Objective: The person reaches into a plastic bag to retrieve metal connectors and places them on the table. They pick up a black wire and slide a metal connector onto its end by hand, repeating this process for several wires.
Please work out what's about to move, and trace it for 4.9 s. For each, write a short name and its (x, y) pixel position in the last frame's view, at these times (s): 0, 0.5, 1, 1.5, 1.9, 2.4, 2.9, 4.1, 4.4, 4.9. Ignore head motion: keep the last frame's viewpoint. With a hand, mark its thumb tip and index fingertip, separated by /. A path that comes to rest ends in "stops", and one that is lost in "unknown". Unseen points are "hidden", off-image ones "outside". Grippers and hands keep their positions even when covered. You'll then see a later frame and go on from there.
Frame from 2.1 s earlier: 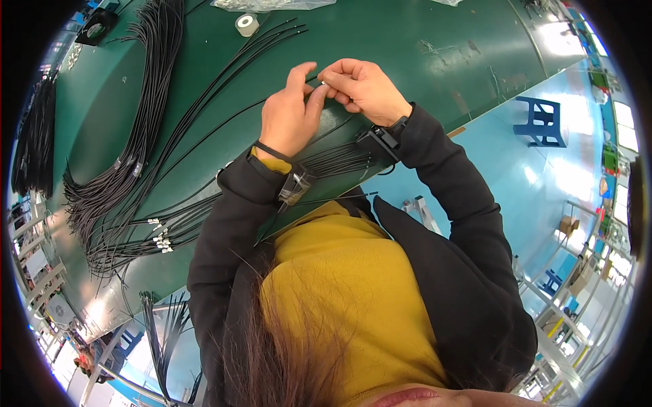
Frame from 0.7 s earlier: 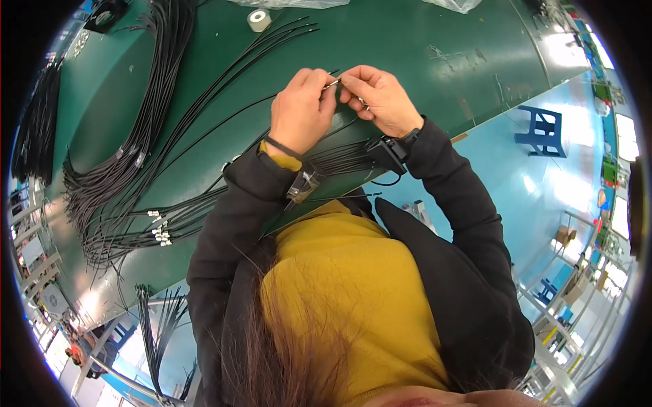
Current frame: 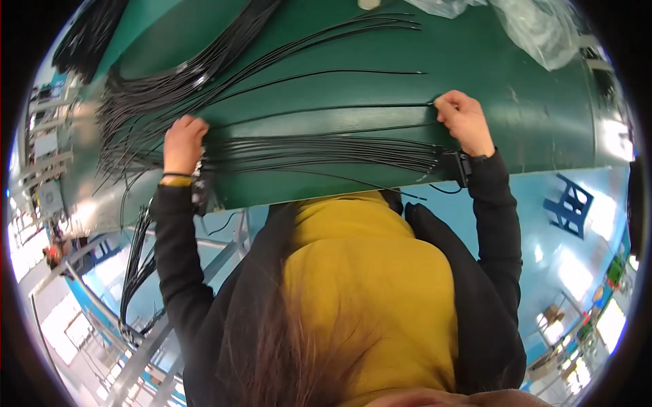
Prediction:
black wire: (267, 84) (293, 80) (301, 80) (301, 92) (300, 94) (301, 90) (298, 96) (282, 126) (286, 131) hidden
black wire: hidden hidden hidden hidden hidden hidden hidden hidden (272, 61) (300, 83)
black wire: hidden hidden hidden hidden hidden hidden hidden hidden (272, 58) (296, 81)
black wire: hidden hidden hidden hidden hidden hidden hidden hidden (271, 54) (305, 72)
black wire: hidden hidden hidden hidden hidden hidden hidden hidden (270, 52) (305, 68)
handful of metal connectors: (452, 113) (460, 113) (453, 109) (447, 106) (445, 108) hidden hidden hidden (459, 115) (443, 101)
left hand: (202, 129)/(203, 128) (395, 75)/(397, 66) (411, 86)/(411, 82) (416, 83)/(415, 79) (415, 86)/(416, 83) (416, 88)/(416, 83) (417, 92)/(415, 85) (203, 134)/(205, 130) (260, 70)/(260, 58) (258, 104)/(262, 95)
right hand: (442, 98)/(441, 105) (451, 86)/(439, 85) (433, 85)/(425, 84) (449, 78)/(437, 80) (445, 77)/(439, 83) (435, 74)/(433, 82) (433, 83)/(432, 89) (434, 130)/(439, 132) (449, 99)/(444, 103) (440, 78)/(430, 78)

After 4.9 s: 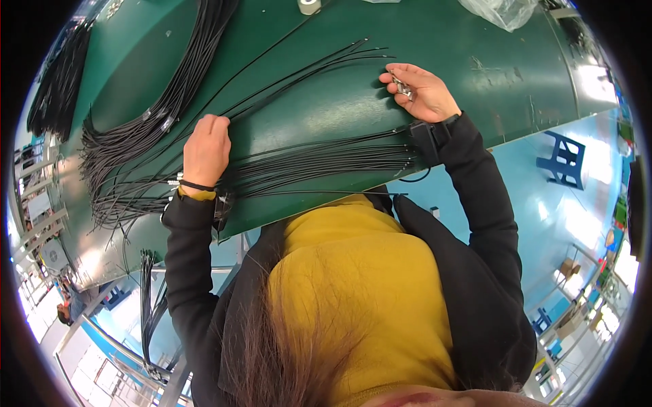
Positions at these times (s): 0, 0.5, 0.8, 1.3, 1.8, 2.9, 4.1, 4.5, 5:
black wire: (260, 105) (249, 118) (264, 109) (263, 121) (263, 119) (251, 128) hidden hidden hidden
black wire: (258, 102) (249, 109) (261, 104) (261, 104) (261, 104) (261, 104) (258, 125) (265, 123) (265, 125)
handful of metal connectors: (403, 89) (410, 89) (411, 90) (413, 93) (415, 96) hidden (420, 101) (420, 105) (415, 104)
left hand: (224, 134)/(226, 126) (359, 59)/(358, 56) (369, 76)/(370, 72) (380, 77)/(380, 74) (371, 77)/(370, 73) (366, 89)/(365, 82) (343, 86)/(342, 80) (364, 78)/(362, 74) (365, 84)/(364, 81)
right hand: (396, 66)/(386, 68) (403, 65)/(396, 70) (406, 62)/(399, 69) (387, 72)/(381, 79) (408, 65)/(398, 69) (397, 71)/(395, 82) (411, 75)/(398, 73) (407, 76)/(397, 71) (403, 77)/(392, 74)

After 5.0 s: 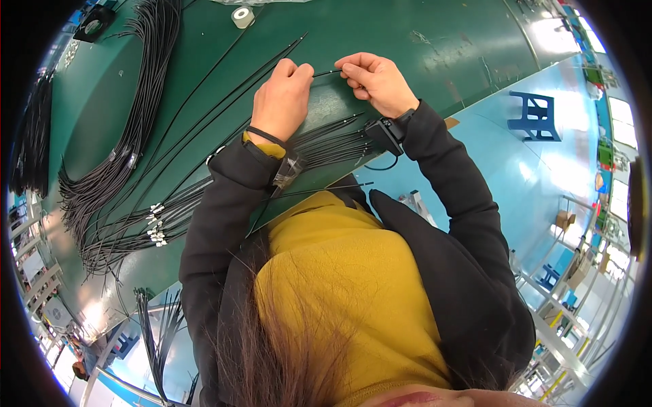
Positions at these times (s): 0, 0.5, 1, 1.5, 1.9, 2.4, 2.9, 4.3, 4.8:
black wire: (218, 141) (221, 147) (223, 149) (221, 147) (215, 147) (213, 148) (225, 145) (229, 143) (208, 153)
handful of metal connectors: (363, 88) (358, 89) (361, 60) (348, 43) (343, 48) (338, 54) hidden hidden hidden
left hand: (308, 81)/(307, 78) (319, 75)/(318, 69) (315, 73)/(314, 68) (312, 72)/(311, 66) (302, 61)/(300, 57) (300, 63)/(297, 62) (311, 76)/(308, 74) (328, 78)/(323, 70) (277, 94)/(278, 94)
right hand: (344, 66)/(334, 65) (347, 65)/(333, 65) (370, 40)/(357, 37) (346, 31)/(335, 30) (319, 45)/(318, 42) (330, 45)/(327, 51) (333, 53)/(333, 54) (334, 58)/(333, 64) (344, 55)/(345, 64)

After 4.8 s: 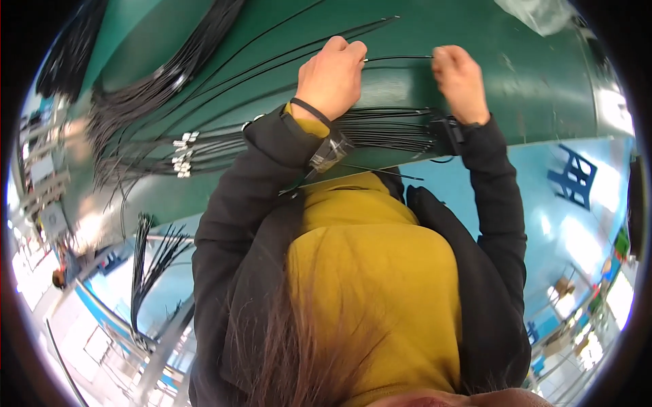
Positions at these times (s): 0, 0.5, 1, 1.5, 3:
black wire: (267, 97) (247, 99) (275, 95) (241, 104) hidden
black wire: (247, 78) (247, 78) (247, 78) (247, 78) (268, 71)
black wire: (243, 71) (243, 71) (243, 71) (243, 71) (263, 65)
left hand: (357, 62)/(358, 63) (195, 118)/(195, 116) (184, 126)/(185, 124) (191, 126)/(190, 122) (345, 46)/(347, 39)
right hand: (434, 50)/(431, 58) (435, 73)/(438, 82) (427, 85)/(433, 87) (432, 89)/(439, 92) (427, 58)/(417, 58)

